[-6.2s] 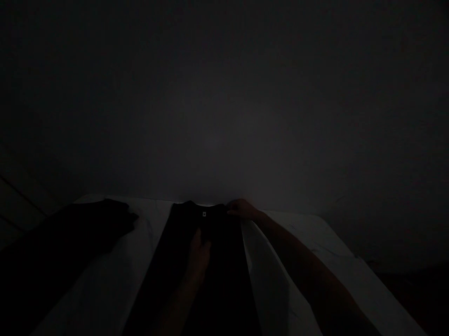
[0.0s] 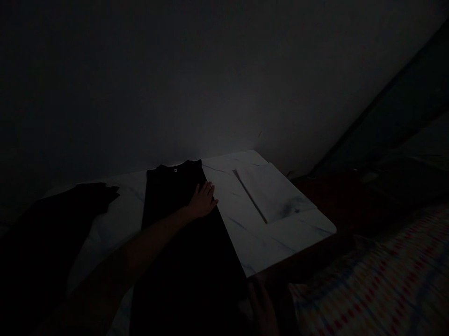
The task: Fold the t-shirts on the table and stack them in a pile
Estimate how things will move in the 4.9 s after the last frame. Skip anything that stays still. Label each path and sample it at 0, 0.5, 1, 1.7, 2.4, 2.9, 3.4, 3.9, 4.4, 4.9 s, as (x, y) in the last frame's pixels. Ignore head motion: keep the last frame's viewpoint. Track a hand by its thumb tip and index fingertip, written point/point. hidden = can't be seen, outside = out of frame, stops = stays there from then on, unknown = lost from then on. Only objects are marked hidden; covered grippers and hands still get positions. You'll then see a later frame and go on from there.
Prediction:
black t-shirt: (182, 238) (184, 239) (181, 221) (188, 210) (187, 211) (188, 217) (188, 218) (188, 219) (192, 230) (192, 230)
left hand: (218, 201)/(214, 188) (218, 203)/(213, 191) (215, 203)/(212, 193) (182, 179)/(183, 179) (180, 176)/(177, 172) (186, 183)/(175, 171) (187, 185)/(182, 183) (183, 196)/(170, 190) (162, 196)/(162, 190) (168, 198)/(167, 188)
right hand: (247, 292)/(244, 281) (243, 289)/(241, 292) (244, 233)/(243, 229) (199, 177)/(196, 171) (196, 179)/(195, 174) (196, 179)/(195, 173) (196, 179)/(195, 173) (196, 179)/(195, 173) (178, 187)/(178, 180) (174, 191)/(175, 180)

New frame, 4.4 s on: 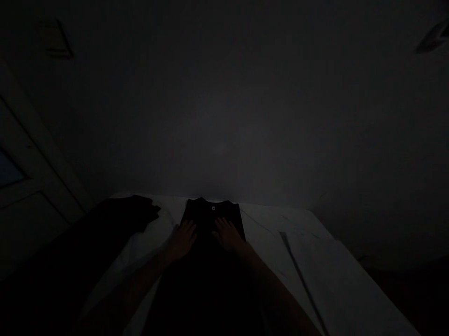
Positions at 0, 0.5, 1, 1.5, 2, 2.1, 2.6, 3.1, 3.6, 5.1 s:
black t-shirt: (207, 271) (207, 271) (207, 271) (207, 271) (207, 271) (207, 271) (207, 271) (207, 271) (213, 273) (220, 258)
left hand: (195, 233)/(196, 224) (201, 238)/(202, 225) (171, 319)/(179, 287) outside outside outside outside outside (182, 230)/(190, 225) (188, 230)/(190, 220)
right hand: (213, 229)/(215, 219) (209, 232)/(213, 219) (240, 289)/(241, 265) outside outside outside unknown

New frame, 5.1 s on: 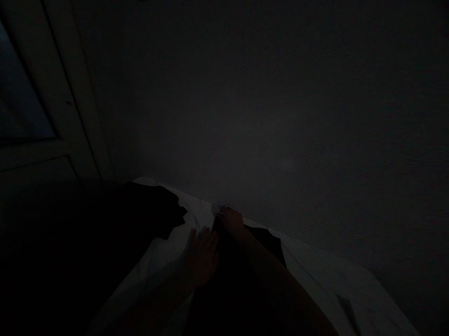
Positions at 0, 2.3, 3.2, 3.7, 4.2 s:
black t-shirt: (235, 285) outside outside outside outside
left hand: (219, 252)/(221, 238) outside unknown

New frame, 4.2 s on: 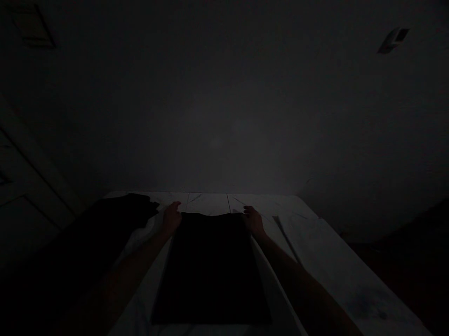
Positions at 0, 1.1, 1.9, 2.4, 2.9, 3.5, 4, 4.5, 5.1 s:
right hand: (242, 216)/(240, 208) (217, 245)/(218, 226) (234, 315)/(233, 277) (259, 272)/(257, 252) (238, 214)/(240, 217) (241, 214)/(237, 209) (218, 230)/(218, 217) (225, 225)/(228, 211) (210, 262)/(213, 238)

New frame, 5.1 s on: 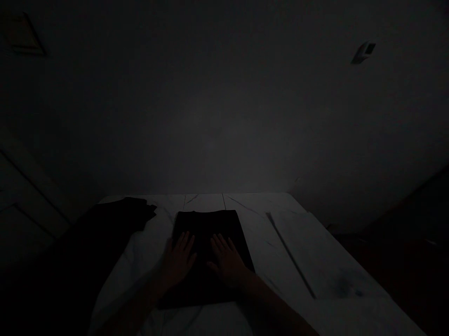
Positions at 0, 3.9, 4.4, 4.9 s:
black t-shirt: (206, 255) (323, 251) (320, 257) (317, 256)
left hand: (194, 249)/(195, 234) (310, 257)/(301, 254) (309, 261)/(300, 259) unknown

